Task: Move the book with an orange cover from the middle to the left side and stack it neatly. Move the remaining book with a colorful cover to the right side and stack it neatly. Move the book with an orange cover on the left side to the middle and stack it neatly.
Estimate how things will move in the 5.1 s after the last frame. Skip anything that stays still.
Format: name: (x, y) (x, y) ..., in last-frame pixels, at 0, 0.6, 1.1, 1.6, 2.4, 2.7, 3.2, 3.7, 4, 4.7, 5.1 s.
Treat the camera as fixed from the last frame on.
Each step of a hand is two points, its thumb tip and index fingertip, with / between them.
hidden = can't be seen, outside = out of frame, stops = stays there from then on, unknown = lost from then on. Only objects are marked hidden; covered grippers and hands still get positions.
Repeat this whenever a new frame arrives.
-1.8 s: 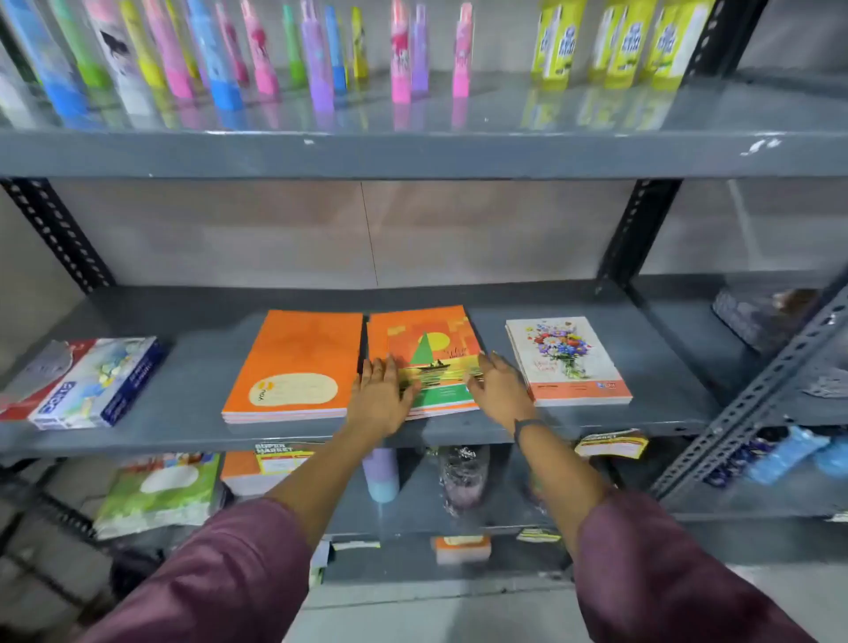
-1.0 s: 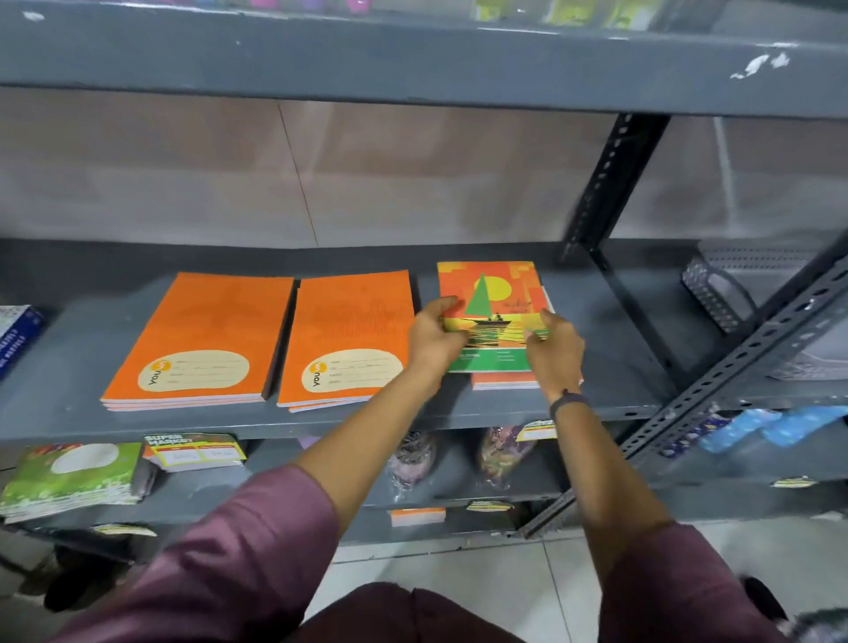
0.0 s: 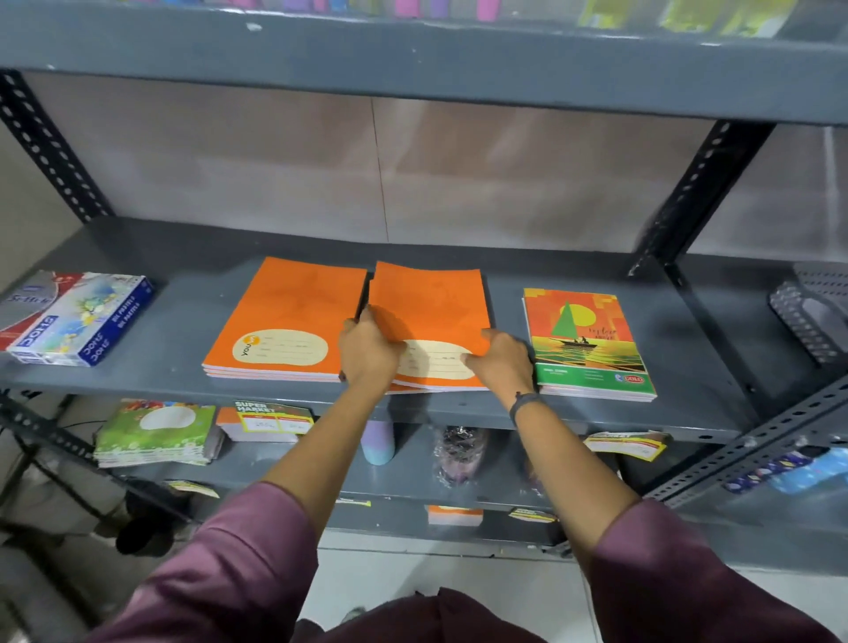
orange notebook: (428, 322) (346, 284) (284, 311) (283, 316) (283, 316) (283, 316) (283, 316) (283, 316) hidden hidden hidden
colorful sailboat notebook: (477, 338) (477, 338) (477, 338) (449, 334) (577, 335) (592, 338) stops
orange notebook: hidden (395, 339) (395, 339) (395, 339) (395, 339) (425, 331) (439, 325) (291, 309) (288, 316) stops
colorful sailboat notebook: hidden hidden hidden hidden hidden hidden (392, 348) (392, 348) (372, 337) (447, 327) (485, 299)
left hand: (398, 343)/(374, 318) (308, 301)/(299, 295) (253, 305)/(237, 294) (421, 320)/(404, 310) (521, 308)/(526, 302) (414, 341)/(386, 331) (392, 316)/(393, 301) (227, 316)/(231, 307) (287, 315)/(297, 288) (417, 348)/(412, 348) (460, 309)/(449, 302)
right hand: (466, 355)/(485, 335) (382, 304)/(398, 305) (387, 324)/(405, 325) (462, 340)/(490, 320) (619, 344)/(633, 324) (468, 343)/(484, 318) (479, 350)/(486, 327) (343, 336)/(341, 315) (421, 322)/(440, 310) (494, 327)/(496, 298) (516, 303)/(529, 283)

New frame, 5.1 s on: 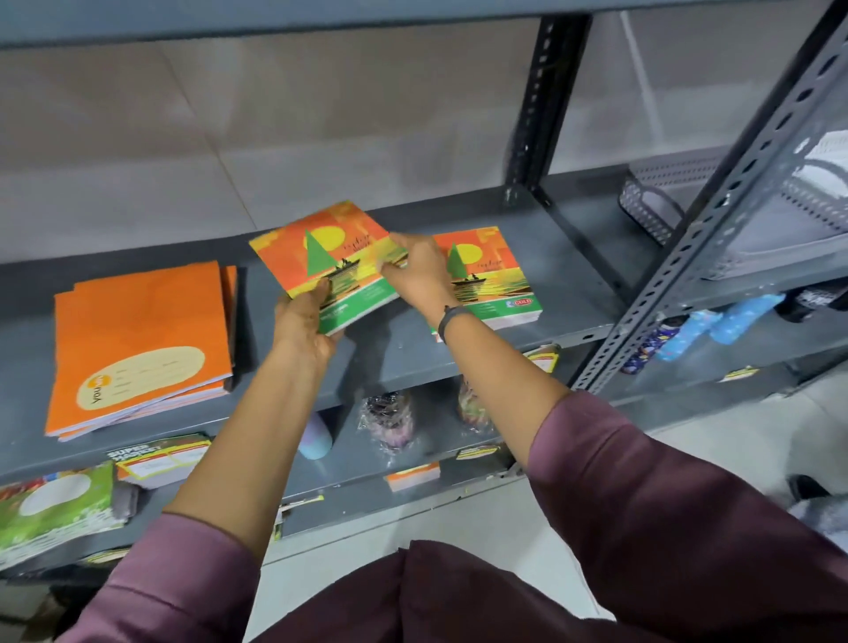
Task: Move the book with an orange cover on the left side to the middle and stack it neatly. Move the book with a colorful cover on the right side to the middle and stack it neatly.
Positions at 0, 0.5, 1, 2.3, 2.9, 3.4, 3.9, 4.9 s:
colorful sailboat notebook: (331, 265) (465, 275) (475, 272) stops
stack of orange notebooks: (166, 403) (166, 403) (166, 403) (166, 403) (166, 403) (166, 403) (166, 403) (110, 414)
left hand: (334, 281)/(324, 277) (442, 290)/(422, 300) (461, 345)/(432, 304) (464, 342)/(434, 314) (421, 255)/(411, 281) (402, 237)/(434, 263) (351, 267)/(360, 264) (94, 338)/(91, 340)
right hand: (387, 261)/(397, 237) (495, 288)/(508, 266) (517, 334)/(524, 298) (518, 328)/(536, 298) (523, 269)/(511, 283) (518, 236)/(504, 267) (406, 255)/(413, 241) (158, 360)/(213, 337)

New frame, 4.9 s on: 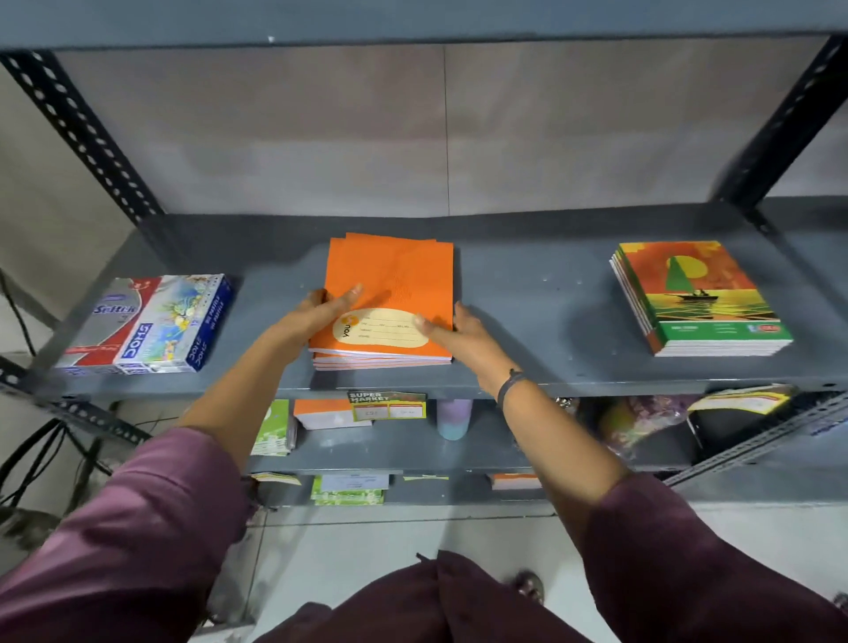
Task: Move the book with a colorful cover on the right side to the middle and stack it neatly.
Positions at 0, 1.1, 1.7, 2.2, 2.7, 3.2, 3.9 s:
orange notebook: (387, 294) (382, 295) (383, 294) (385, 294) (436, 294) (458, 294) (458, 294)
stack of orange notebooks: (382, 361) (382, 361) (381, 361) (382, 361) (435, 362) (468, 360) (468, 360)
left hand: (367, 292)/(346, 293) (342, 360)/(325, 328) (313, 299)/(317, 310) (328, 288)/(336, 288) (382, 301)/(389, 289) (426, 266)/(409, 236) (666, 319)/(646, 313)
right hand: (414, 321)/(440, 309) (422, 367)/(453, 348) (441, 315)/(437, 314) (453, 268)/(421, 286) (509, 270)/(473, 291) (544, 278)/(549, 263) (746, 283)/(755, 291)

